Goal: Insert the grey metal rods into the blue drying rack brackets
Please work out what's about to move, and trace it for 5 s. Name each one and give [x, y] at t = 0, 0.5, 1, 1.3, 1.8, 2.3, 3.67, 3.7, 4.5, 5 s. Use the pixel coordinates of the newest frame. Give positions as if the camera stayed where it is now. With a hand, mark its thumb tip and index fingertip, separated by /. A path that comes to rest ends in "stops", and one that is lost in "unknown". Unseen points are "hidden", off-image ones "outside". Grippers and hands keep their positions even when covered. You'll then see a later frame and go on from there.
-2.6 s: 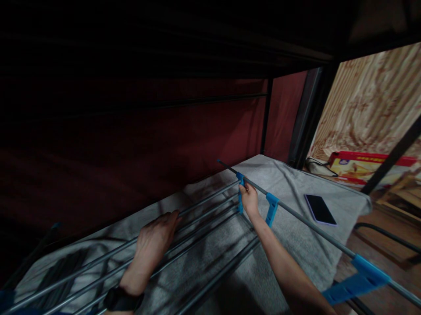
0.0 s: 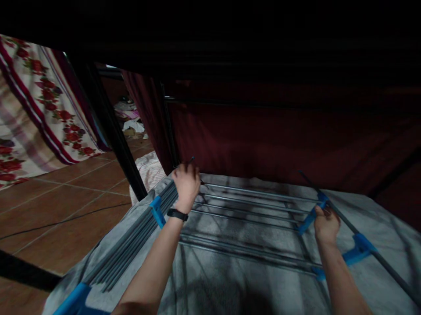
right hand: [316, 205]/[315, 205] [317, 204]/[315, 200] [317, 205]/[317, 199] [319, 205]/[317, 199] [299, 264]/[299, 248] [271, 302]/[265, 288] [275, 261]/[278, 261] [275, 261]/[278, 261] [301, 254]/[307, 269] unknown

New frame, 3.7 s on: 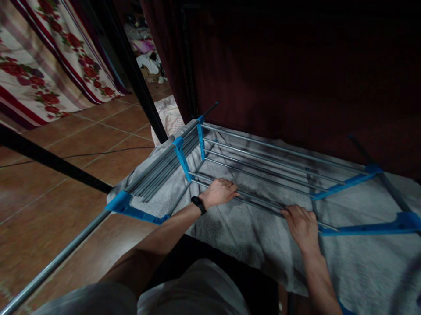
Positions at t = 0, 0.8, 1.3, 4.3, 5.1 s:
grey metal rod: hidden hidden hidden [291, 84] [246, 195]
left hand: [239, 195]/[233, 191] [219, 177]/[211, 183] [218, 175]/[212, 181] [310, 89]/[298, 80] [264, 198]/[271, 191]
right hand: [282, 212]/[284, 213] [310, 213]/[310, 224] unknown

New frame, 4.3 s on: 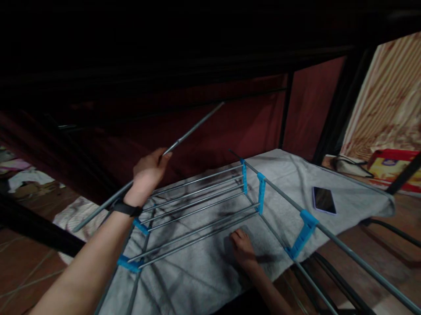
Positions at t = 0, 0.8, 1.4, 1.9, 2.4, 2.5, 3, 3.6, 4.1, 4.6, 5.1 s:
grey metal rod: [161, 157] [186, 237] [195, 232] [194, 239] [204, 228] [199, 224] [181, 237] [171, 243] [199, 223] [175, 223] [190, 216]
left hand: [170, 156]/[167, 153] [199, 227]/[203, 218] [204, 232]/[207, 223] [193, 241]/[194, 240] [201, 244]/[202, 244] [200, 241]/[199, 233] [187, 268]/[197, 253] [157, 253]/[172, 236] [191, 241]/[195, 231] [179, 260]/[186, 244] [177, 240]/[183, 227]
right hand: [234, 239]/[230, 241] [234, 237]/[231, 238] [239, 200]/[239, 199] [242, 205]/[243, 206] [201, 217]/[199, 215] [195, 212]/[193, 210] [189, 238]/[178, 237] [205, 239]/[199, 232] [197, 211]/[197, 208] [184, 224]/[172, 221] [190, 218]/[180, 209]

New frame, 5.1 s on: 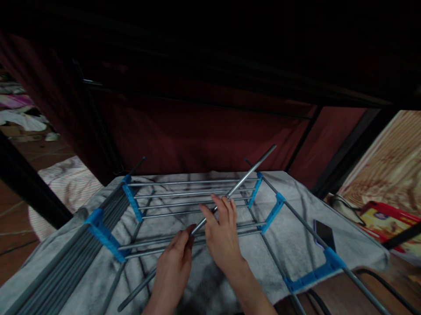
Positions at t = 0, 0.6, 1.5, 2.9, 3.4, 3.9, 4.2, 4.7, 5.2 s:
grey metal rod: [207, 218] [226, 198] [204, 225] [190, 262] [191, 259] [207, 256] [207, 253] [165, 239] [205, 237]
left hand: [187, 241]/[194, 227] [206, 235]/[207, 222] [191, 239]/[199, 225] [175, 264]/[176, 260] [167, 263]/[166, 258] [167, 266]/[164, 263] [143, 257]/[147, 253] unknown
right hand: [210, 221]/[202, 208] [219, 209]/[215, 200] [226, 216]/[218, 205] unknown

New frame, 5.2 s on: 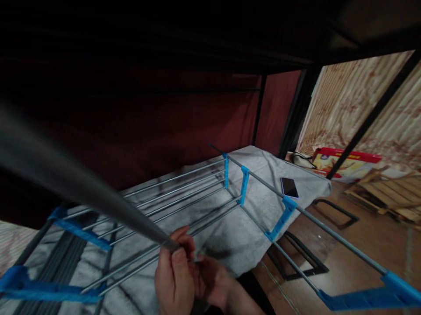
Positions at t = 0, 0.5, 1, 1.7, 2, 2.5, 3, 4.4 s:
grey metal rod: [164, 241] [187, 244] [179, 267] [205, 216] [193, 226] [184, 242] [183, 242] [170, 264]
left hand: [179, 242]/[186, 231] [185, 255]/[185, 245] [193, 262]/[200, 250] [189, 254]/[184, 238] [177, 260]/[180, 247] [162, 268]/[163, 262] [171, 264]/[174, 256] [175, 264]/[176, 258]

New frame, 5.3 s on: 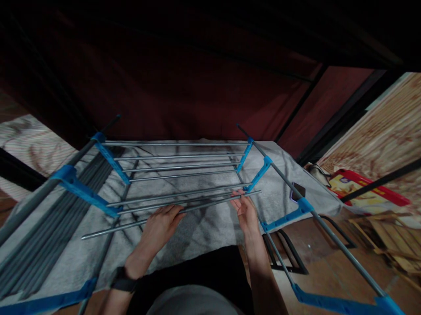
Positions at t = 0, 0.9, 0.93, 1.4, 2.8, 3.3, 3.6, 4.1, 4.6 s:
grey metal rod: [184, 211] [200, 206] [201, 207] [206, 209] [199, 220] [199, 219] [200, 219] [204, 219] [192, 214]
left hand: [183, 213]/[184, 211] [158, 216]/[163, 212] [158, 216]/[163, 212] [167, 216]/[171, 214] [158, 231]/[168, 221] [159, 228]/[167, 218] [157, 230]/[166, 219] [157, 230]/[167, 218] [157, 234]/[163, 228]
right hand: [243, 195]/[242, 194] [252, 200]/[252, 202] [252, 200]/[252, 202] [253, 209]/[253, 204] [242, 206]/[242, 206] [243, 207]/[243, 206] [243, 209]/[243, 206] [241, 209]/[241, 208] [246, 194]/[247, 195]

